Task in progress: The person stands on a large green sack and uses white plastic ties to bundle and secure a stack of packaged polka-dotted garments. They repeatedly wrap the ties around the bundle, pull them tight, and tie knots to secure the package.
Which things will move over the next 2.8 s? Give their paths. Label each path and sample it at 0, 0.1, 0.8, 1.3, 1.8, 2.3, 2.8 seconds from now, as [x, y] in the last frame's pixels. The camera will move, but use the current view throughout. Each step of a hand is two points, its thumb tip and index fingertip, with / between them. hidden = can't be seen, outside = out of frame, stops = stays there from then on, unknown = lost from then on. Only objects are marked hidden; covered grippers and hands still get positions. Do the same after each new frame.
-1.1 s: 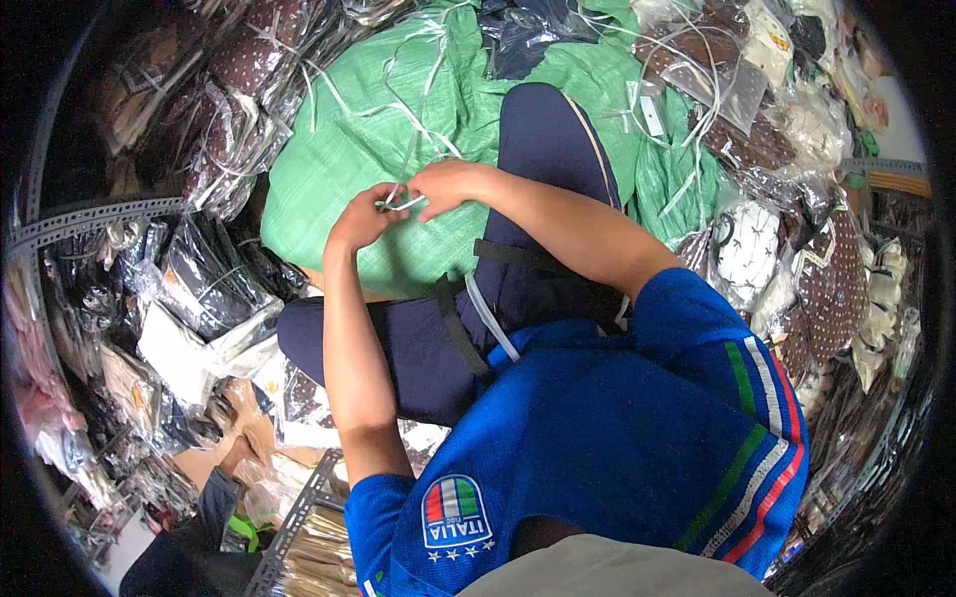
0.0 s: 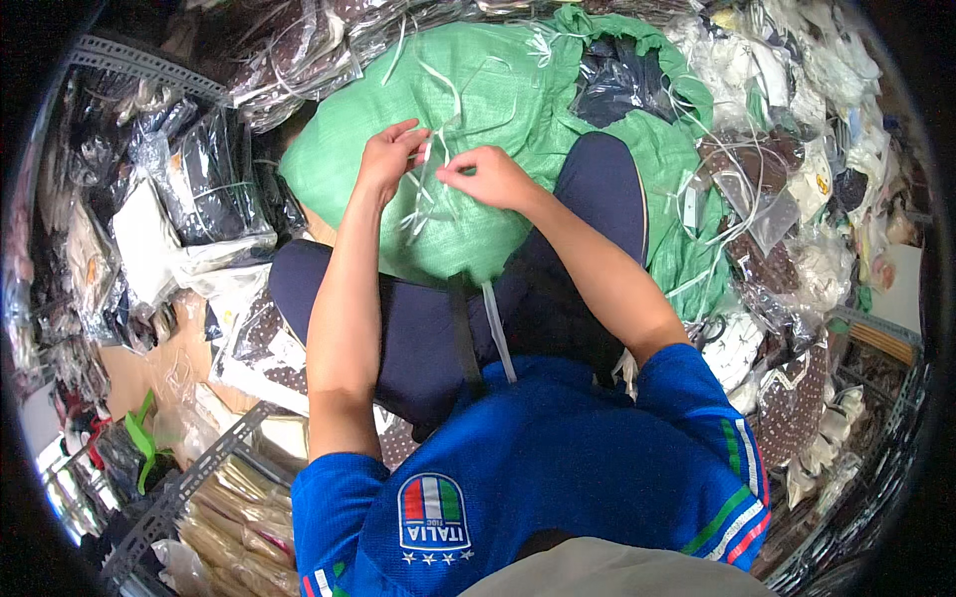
white plastic tie: [433, 161] [443, 157] [454, 145] [450, 138] [438, 134] [447, 123] hidden
left hand: [424, 127]/[420, 123] [436, 125]/[434, 130] [449, 153]/[455, 160] [443, 142]/[444, 140] [421, 121]/[425, 122] [404, 124]/[408, 120] [417, 223]/[405, 211]
right hand: [447, 181]/[448, 178] [450, 168]/[451, 172] [458, 134]/[461, 138] [462, 135]/[456, 126] [454, 136]/[459, 129] [495, 106]/[489, 103] [698, 260]/[717, 274]

